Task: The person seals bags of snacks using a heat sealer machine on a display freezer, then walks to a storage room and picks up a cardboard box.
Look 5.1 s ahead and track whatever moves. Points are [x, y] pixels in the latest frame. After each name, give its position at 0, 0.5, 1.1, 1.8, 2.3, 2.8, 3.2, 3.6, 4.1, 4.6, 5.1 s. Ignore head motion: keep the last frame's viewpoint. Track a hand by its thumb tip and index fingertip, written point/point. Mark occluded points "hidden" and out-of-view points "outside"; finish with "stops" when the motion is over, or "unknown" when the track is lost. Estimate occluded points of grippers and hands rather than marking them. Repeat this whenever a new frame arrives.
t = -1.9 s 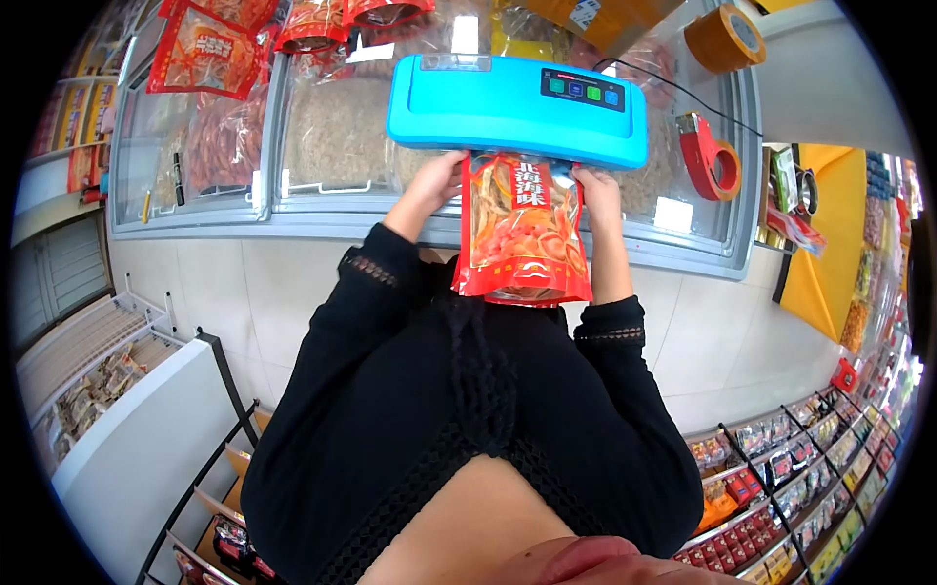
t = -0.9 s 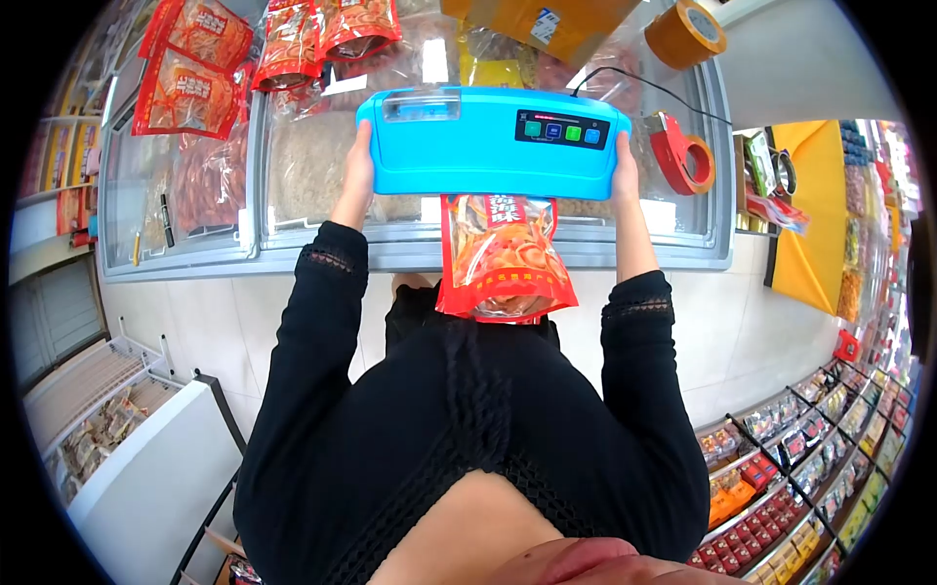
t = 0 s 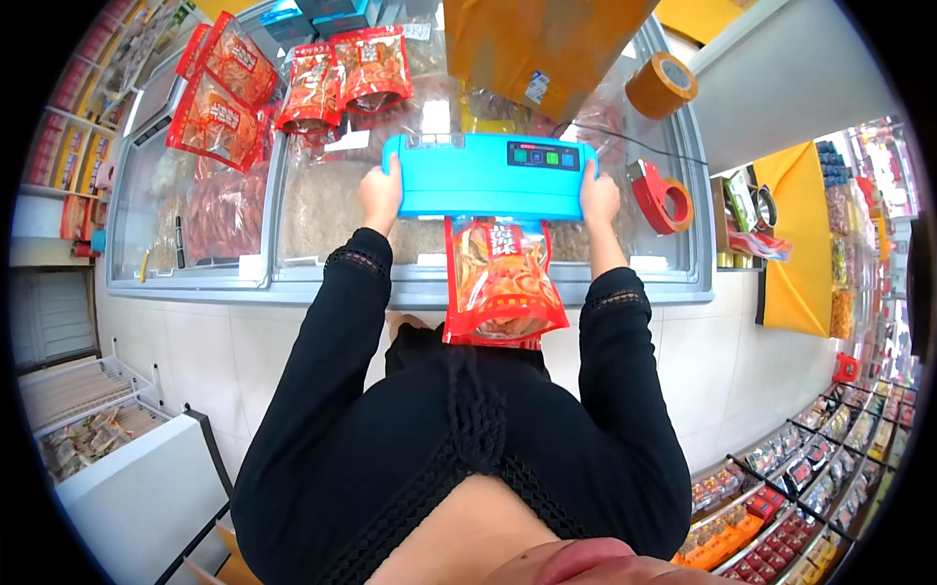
right hand: [591, 160]/[597, 181] [561, 176]/[556, 161] [554, 175]/[555, 162] outside unknown

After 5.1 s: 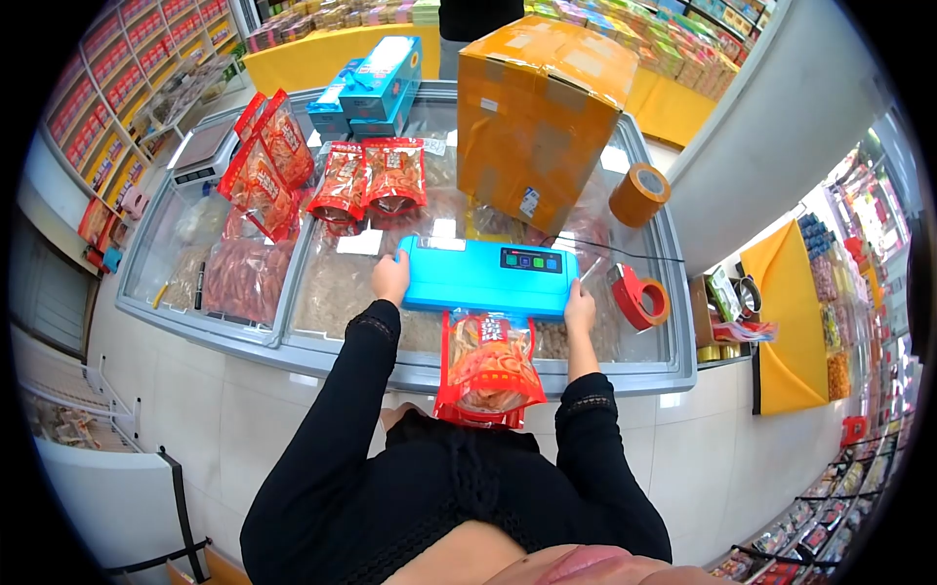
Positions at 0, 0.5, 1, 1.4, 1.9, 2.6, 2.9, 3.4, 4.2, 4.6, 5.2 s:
left hand: [402, 250]/[395, 261] [401, 250]/[395, 263] [403, 250]/[395, 262] [403, 251]/[393, 262] [401, 250]/[394, 263] [402, 250]/[395, 263] [404, 250]/[396, 263] [401, 249]/[396, 263] [413, 258]/[390, 279] [413, 256]/[392, 280] [393, 214]/[399, 219]
right hand: [577, 280]/[578, 289] [576, 280]/[577, 289] [576, 280]/[577, 290] [575, 279]/[576, 289] [576, 278]/[575, 289] [576, 278]/[575, 290] [576, 279]/[576, 290] [574, 277]/[577, 292] [568, 273]/[579, 294] [567, 270]/[578, 291] [612, 240]/[594, 238]

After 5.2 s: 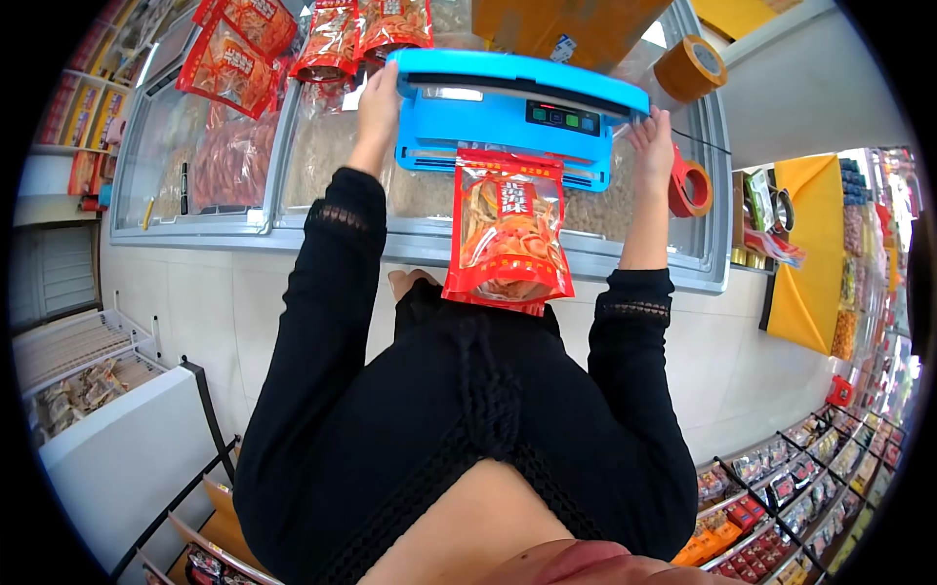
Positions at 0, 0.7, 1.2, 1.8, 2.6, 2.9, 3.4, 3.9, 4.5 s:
blue heat sealer machine: [509, 117] [497, 92] stops
pair of red snack bags: [509, 231] [507, 226] [328, 169] [308, 128] stops
red snack bag: [228, 70] [228, 70] [228, 70] [228, 70] [183, 106] [164, 197] [153, 211] [252, 196] [519, 268]
red snack bag: [259, 20] [259, 20] [259, 20] [259, 20] [259, 20] [259, 20] [219, 47] [372, 24] hidden
left hand: [386, 64]/[397, 68] [467, 212]/[484, 223] [284, 189]/[301, 184] [229, 122]/[221, 120] [171, 126]/[175, 122] [148, 223]/[144, 214] [141, 231]/[140, 211] [211, 163]/[216, 127] [486, 197]/[467, 176]
right hand: [671, 115]/[646, 106] [546, 214]/[545, 204] [344, 157]/[353, 133] [345, 116]/[358, 107] [258, 45]/[263, 42] outside [212, 31]/[213, 28] [381, 55]/[348, 34] [571, 207]/[570, 195]

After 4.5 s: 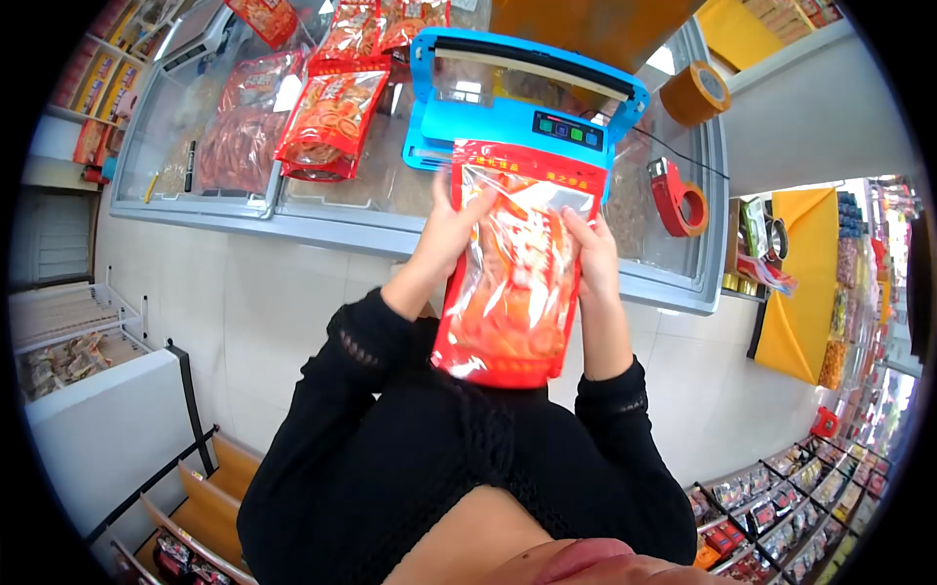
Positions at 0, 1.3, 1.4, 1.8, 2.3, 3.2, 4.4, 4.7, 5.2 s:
blue heat sealer machine: [518, 117] [521, 119] [521, 118] [515, 140] [511, 145] [513, 155] [510, 141] stops
red snack bag: [515, 266] [502, 232] [502, 233] [500, 245] stops
left hand: [489, 194]/[472, 175] [475, 169]/[482, 174] [473, 168]/[481, 174] [469, 176]/[475, 183] [393, 116]/[393, 131] [414, 105]/[412, 135] [393, 203]/[378, 175] [348, 231]/[335, 210] [348, 249]/[336, 226]
right hand: [569, 212]/[569, 201] [642, 84]/[642, 92] [643, 106]/[641, 108] [599, 200]/[623, 184] [622, 148]/[606, 165] [623, 157]/[610, 180] [576, 142]/[565, 119] unknown

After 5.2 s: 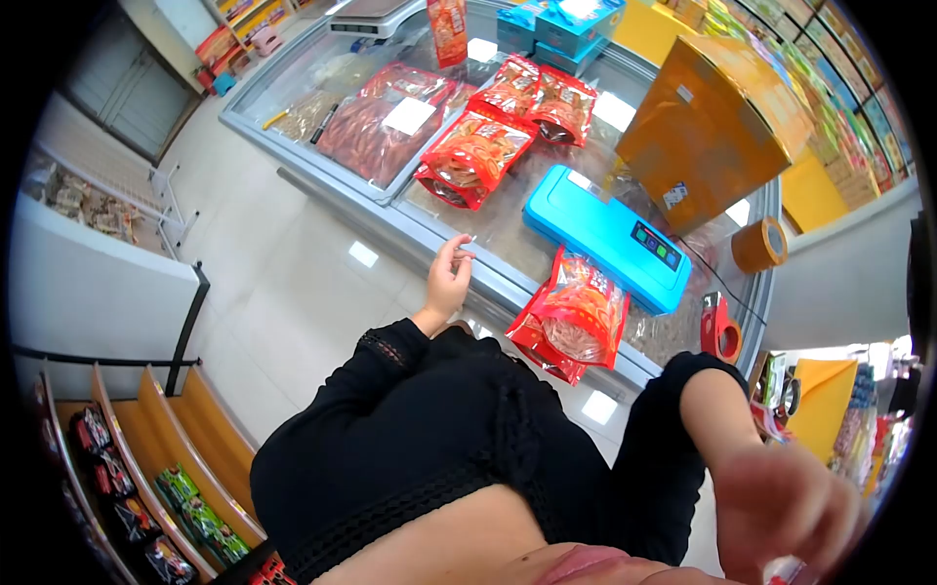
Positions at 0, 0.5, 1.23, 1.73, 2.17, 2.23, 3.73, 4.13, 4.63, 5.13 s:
left hand: [465, 259]/[464, 237] [532, 261]/[536, 239] [514, 256]/[514, 255] stops

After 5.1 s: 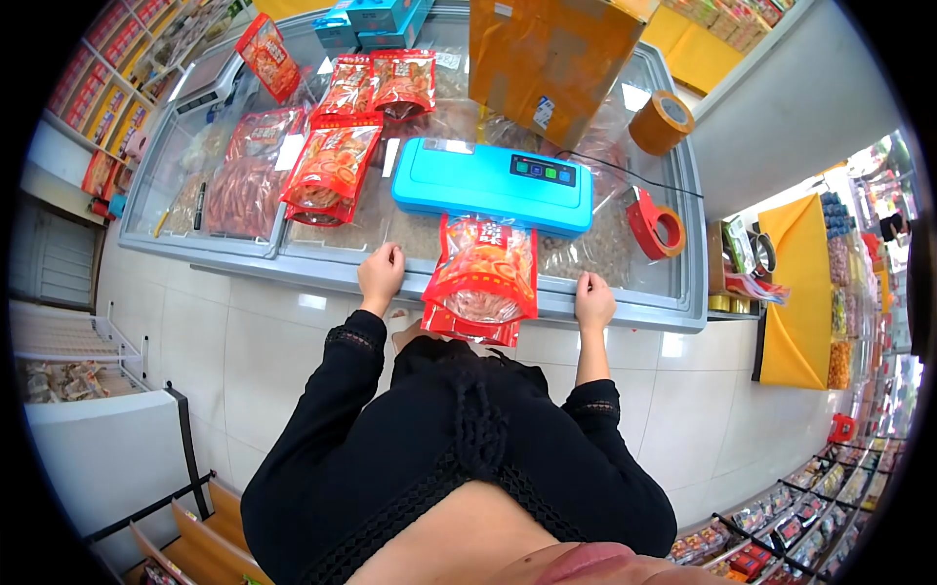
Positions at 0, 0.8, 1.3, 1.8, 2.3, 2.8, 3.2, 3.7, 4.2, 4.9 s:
blue heat sealer machine: [493, 184] [493, 184] [493, 184] [493, 184] [495, 184] [496, 185] [495, 174] [495, 147] stops
red snack bag: [485, 269] [485, 269] [485, 269] [485, 269] [485, 269] [485, 269] [485, 269] [485, 269] [462, 246] [327, 92]
red snack bag: [470, 329] [470, 329] [470, 329] [470, 329] [470, 329] [470, 329] [470, 329] [470, 329] [410, 289] [244, 168]
right hand: [587, 274]/[586, 278] [585, 274]/[586, 278] [585, 274]/[586, 278] [610, 207]/[598, 216] [579, 184]/[594, 204] [580, 181]/[593, 210] [616, 159]/[607, 176] [575, 202]/[568, 200] [498, 254]/[497, 237] [344, 79]/[350, 73]

